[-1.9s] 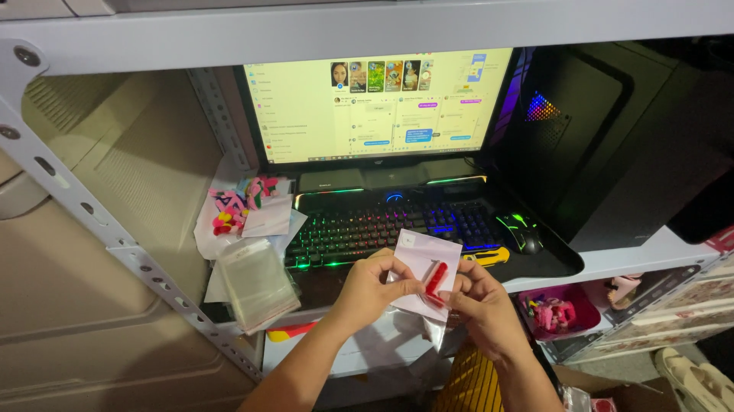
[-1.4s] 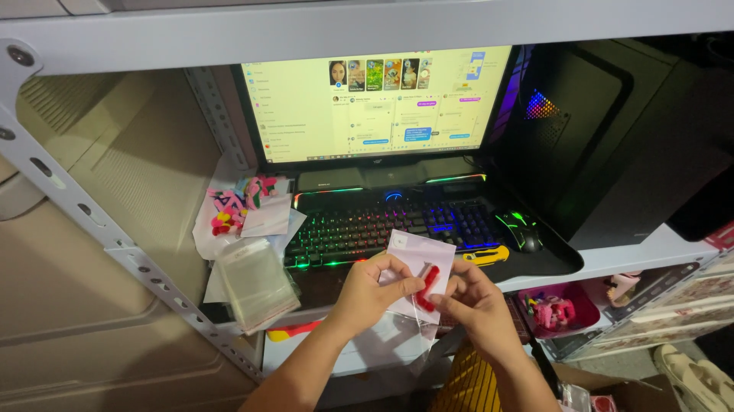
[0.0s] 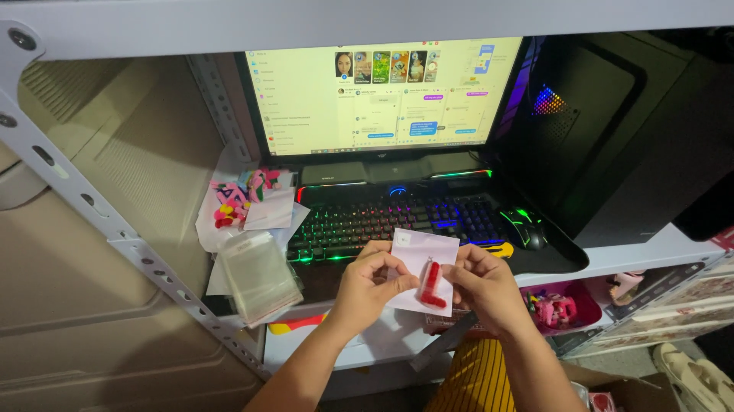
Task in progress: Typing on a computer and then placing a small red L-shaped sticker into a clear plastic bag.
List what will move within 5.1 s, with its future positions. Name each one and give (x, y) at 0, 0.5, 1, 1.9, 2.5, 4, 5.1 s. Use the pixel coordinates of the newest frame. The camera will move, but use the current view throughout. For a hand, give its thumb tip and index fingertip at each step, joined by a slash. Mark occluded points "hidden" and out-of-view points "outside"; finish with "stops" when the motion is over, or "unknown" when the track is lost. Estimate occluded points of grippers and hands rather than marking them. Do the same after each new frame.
red L-shaped sticker with pink card and clear plastic bag: (423, 275) (458, 246) (418, 266) (452, 251) (432, 266) (410, 276) (404, 278)
left hand: (417, 279)/(405, 276) (399, 266)/(389, 267) (396, 267)/(396, 270) (412, 305)/(407, 310) (418, 311)/(411, 312) (416, 302)/(409, 273) (416, 301)/(403, 295)
right hand: (441, 270)/(441, 266) (476, 251)/(479, 245) (440, 264)/(442, 262) (476, 252)/(474, 246) (456, 258)/(454, 249) (431, 269)/(432, 263) (426, 274)/(429, 266)

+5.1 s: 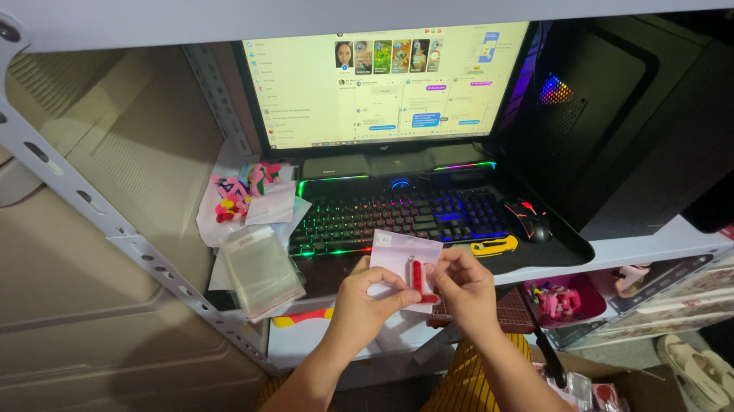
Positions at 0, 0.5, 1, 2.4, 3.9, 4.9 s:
red L-shaped sticker with pink card and clear plastic bag: (406, 274) (401, 276) (407, 268) (403, 284) (401, 290) (398, 309)
left hand: (418, 297)/(405, 291) (417, 298)/(405, 293) (417, 298)/(405, 293) (414, 295)/(400, 293) (413, 299)/(406, 293) (397, 310)/(389, 310)
right hand: (429, 269)/(432, 261) (422, 274)/(430, 266) (430, 268)/(444, 271) (423, 284)/(430, 242) (416, 274)/(407, 265) (406, 289)/(409, 288)

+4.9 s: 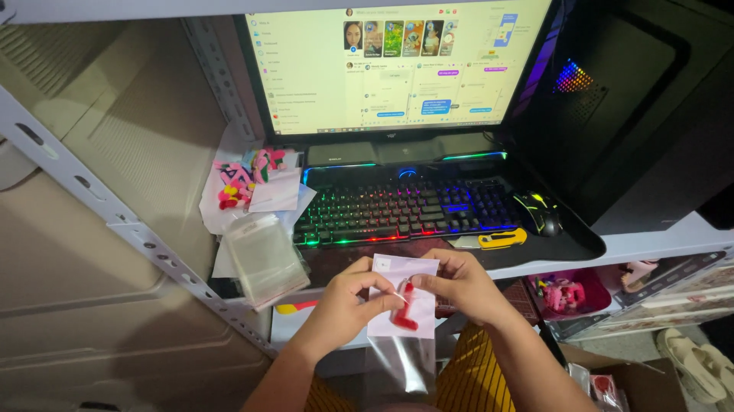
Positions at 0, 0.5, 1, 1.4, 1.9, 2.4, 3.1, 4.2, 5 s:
red L-shaped sticker with pink card and clear plastic bag: (404, 301) (402, 295) (401, 292) (404, 275) (256, 218) (269, 252) (259, 266) stops
left hand: (404, 302)/(396, 302) (402, 298)/(396, 297) (397, 289)/(400, 288) (383, 289)/(389, 272) (255, 205)/(247, 209) (271, 212)/(253, 194) (368, 243)/(331, 198) (364, 238)/(324, 218) (371, 245)/(339, 195)
right hand: (413, 280)/(416, 280) (416, 271)/(409, 260) (422, 269)/(416, 255) (437, 281)/(435, 293) (522, 214)/(532, 193) (525, 214)/(532, 194) (524, 215)/(531, 194) (402, 231)/(396, 215) (386, 232)/(384, 224)

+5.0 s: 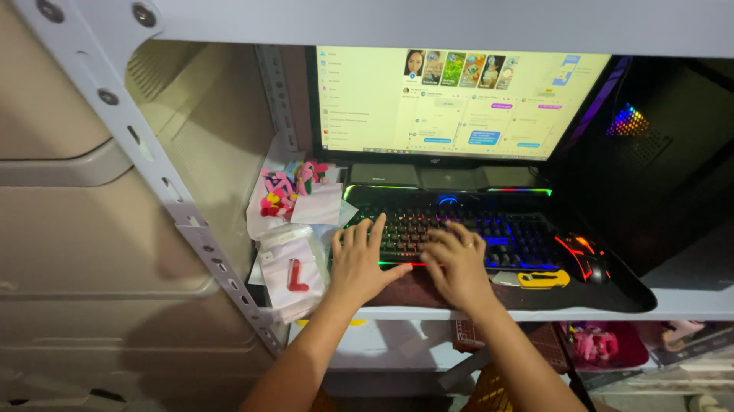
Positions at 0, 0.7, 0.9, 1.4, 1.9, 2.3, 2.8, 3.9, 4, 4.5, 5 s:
left hand: (408, 269)/(382, 215) (390, 244)/(375, 218) (368, 243)/(371, 218) (360, 248)/(371, 217) (392, 247)/(383, 240) (376, 242)/(376, 218) (373, 244)/(375, 229) (371, 242)/(371, 228) (369, 243)/(371, 228) (365, 246)/(370, 228) (364, 246)/(371, 229)
right hand: (424, 257)/(422, 249) (431, 242)/(424, 226) (437, 243)/(429, 225) (416, 244)/(410, 247) (429, 264)/(420, 259) (420, 246)/(418, 229) (412, 244)/(405, 230) (435, 259)/(430, 247) (422, 265)/(420, 258) (402, 256)/(398, 238) (438, 247)/(432, 238)

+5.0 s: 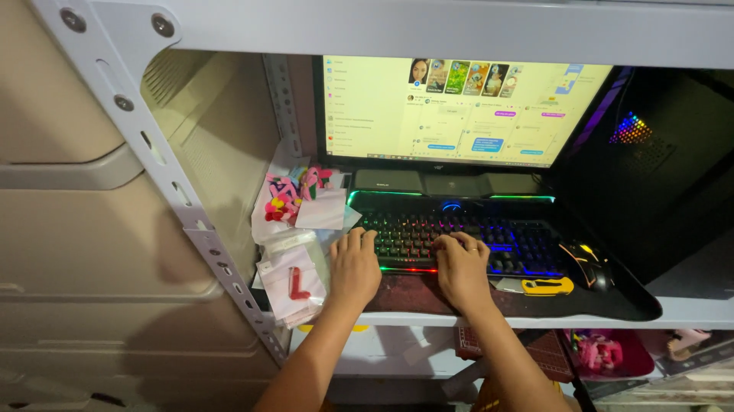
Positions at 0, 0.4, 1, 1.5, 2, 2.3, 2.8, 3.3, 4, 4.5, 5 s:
left hand: (367, 251)/(374, 234) (365, 250)/(372, 232) (362, 252)/(371, 228) (359, 253)/(372, 231) (363, 253)/(375, 237) (360, 250)/(370, 223) (389, 251)/(395, 231) (383, 246)/(376, 242) (377, 244)/(373, 235) (368, 250)/(374, 231) (384, 247)/(377, 244)
right hand: (441, 252)/(435, 244) (404, 265)/(404, 253) (425, 251)/(434, 237) (404, 258)/(411, 250) (421, 265)/(429, 263) (417, 250)/(407, 236) (433, 253)/(421, 244) (421, 253)/(411, 237) (443, 257)/(439, 253) (428, 263)/(424, 256) (423, 260)/(424, 252)

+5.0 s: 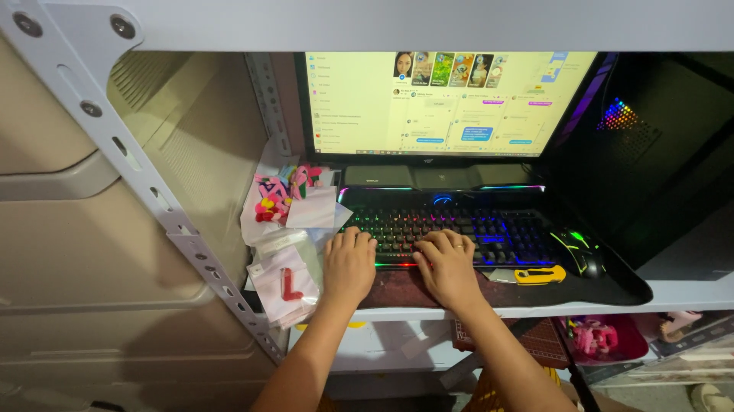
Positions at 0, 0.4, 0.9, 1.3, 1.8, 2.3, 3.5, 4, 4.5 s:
left hand: (376, 242)/(369, 239) (379, 244)/(367, 237) (378, 244)/(367, 235) (368, 243)/(366, 234) (360, 248)/(365, 232) (373, 241)/(368, 236) (366, 244)/(366, 234) stops
right hand: (415, 254)/(416, 246) (438, 238)/(457, 219) (438, 237)/(461, 221) (439, 235)/(461, 220) (424, 249)/(416, 244) (426, 251)/(417, 246) (417, 254)/(418, 249) (436, 245)/(430, 237) (417, 244)/(422, 236)

